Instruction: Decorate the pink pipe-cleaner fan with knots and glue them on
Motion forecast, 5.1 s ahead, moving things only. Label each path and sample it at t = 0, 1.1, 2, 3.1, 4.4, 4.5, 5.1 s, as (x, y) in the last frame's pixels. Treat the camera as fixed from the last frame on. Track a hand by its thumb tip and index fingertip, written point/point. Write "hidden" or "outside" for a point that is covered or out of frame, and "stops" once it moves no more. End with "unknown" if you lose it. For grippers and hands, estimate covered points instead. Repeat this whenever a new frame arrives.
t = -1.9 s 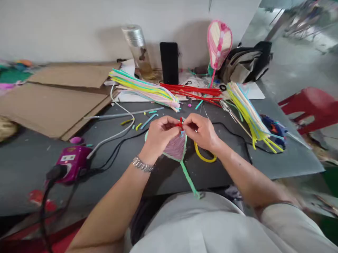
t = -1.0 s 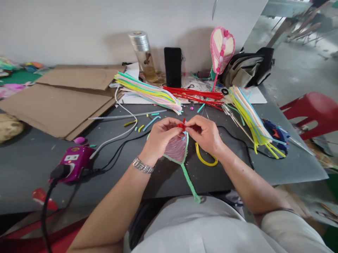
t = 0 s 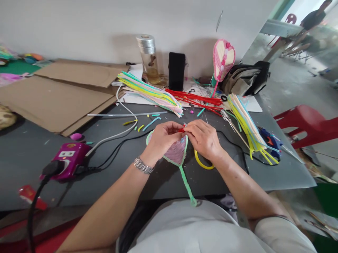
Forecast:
left hand: (187, 136)/(185, 132) (182, 138)/(186, 136) (182, 133)/(181, 129) (181, 135)/(183, 133) (184, 131)/(182, 129) (184, 130)/(182, 128) (185, 128)/(183, 127)

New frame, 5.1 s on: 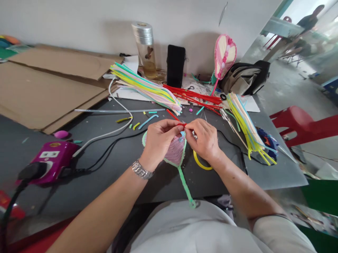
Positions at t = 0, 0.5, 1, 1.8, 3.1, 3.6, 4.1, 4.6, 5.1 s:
left hand: (186, 127)/(183, 127) (187, 130)/(184, 129) (185, 129)/(183, 128) (187, 130)/(184, 128) (181, 136)/(184, 136) (177, 138)/(184, 139) (186, 133)/(187, 129) (186, 130)/(184, 128) (187, 129)/(186, 130)
right hand: (188, 128)/(186, 134) (189, 129)/(187, 135) (185, 127)/(187, 130) (187, 129)/(187, 133) (187, 133)/(189, 137) (187, 135)/(189, 137) (187, 130)/(189, 134) stops

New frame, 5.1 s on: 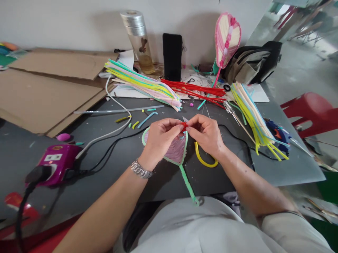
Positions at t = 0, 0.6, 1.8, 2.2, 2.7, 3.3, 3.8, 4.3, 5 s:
left hand: (186, 126)/(185, 127) (186, 126)/(183, 126) (185, 129)/(185, 126) (189, 128)/(184, 127) (189, 128)/(186, 128) (189, 126)/(187, 133) (193, 131)/(187, 137) (189, 130)/(184, 134) (184, 124)/(181, 124)

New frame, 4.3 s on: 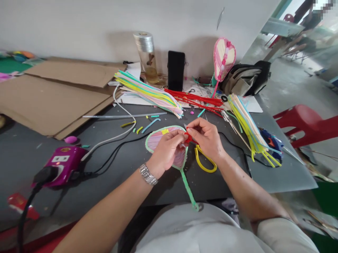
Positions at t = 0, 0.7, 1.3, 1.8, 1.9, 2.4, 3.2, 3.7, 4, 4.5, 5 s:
red pipe-cleaner knot: (188, 137) (185, 128) (183, 130) (184, 131) (184, 133) (159, 152) (171, 147) (173, 148) stops
left hand: (191, 136)/(186, 140) (187, 131)/(184, 131) (187, 131)/(184, 132) (186, 131)/(185, 132) (187, 130)/(183, 132) (164, 147)/(158, 150) (171, 151)/(171, 147) (170, 155)/(175, 152) (173, 154)/(175, 152) (173, 153)/(174, 154) (175, 153)/(172, 145)
right hand: (189, 130)/(188, 131) (187, 133)/(188, 133) (183, 136)/(186, 138) (182, 138)/(187, 138) (181, 139)/(187, 138) (175, 159)/(171, 160) (178, 160)/(174, 160) (180, 163)/(178, 162) (181, 161)/(177, 162) (175, 142)/(170, 145) (171, 144)/(173, 143)

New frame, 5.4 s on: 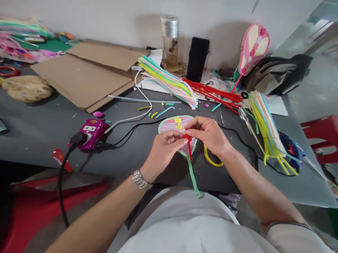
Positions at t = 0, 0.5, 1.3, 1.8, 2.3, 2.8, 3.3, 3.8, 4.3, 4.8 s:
left hand: (190, 139)/(187, 140) (190, 138)/(185, 140) (188, 138)/(183, 141) (182, 139)/(179, 132) (179, 139)/(182, 140) (183, 138)/(183, 138) (180, 139)/(182, 139) (180, 137)/(180, 141) (181, 140)/(183, 140) (184, 143)/(184, 138)
right hand: (185, 132)/(186, 129) (187, 132)/(187, 133) (187, 136)/(186, 136) (185, 135)/(187, 133) (188, 134)/(185, 135) (188, 148)/(189, 148) (190, 150)/(186, 154) (186, 156)/(184, 156) (190, 157)/(189, 155) (186, 159)/(188, 161)

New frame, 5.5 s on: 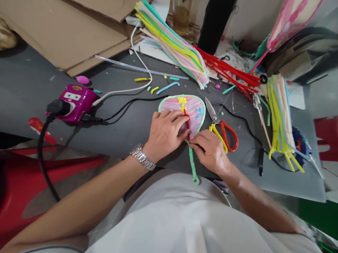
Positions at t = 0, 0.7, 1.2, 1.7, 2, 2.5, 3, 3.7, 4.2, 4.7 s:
left hand: (188, 129)/(188, 121) (186, 126)/(188, 119) (186, 126)/(188, 119) (186, 126)/(189, 119) (188, 132)/(189, 124) (186, 133)/(190, 125) (185, 131)/(190, 125) (186, 128)/(188, 129) stops
right hand: (192, 142)/(189, 147) (194, 142)/(190, 147) (190, 144)/(189, 145) (192, 142)/(191, 145) (194, 147)/(198, 157) (194, 145)/(189, 147) (198, 138)/(194, 143) (192, 144)/(191, 149) (194, 143)/(189, 147) (193, 143)/(189, 147)

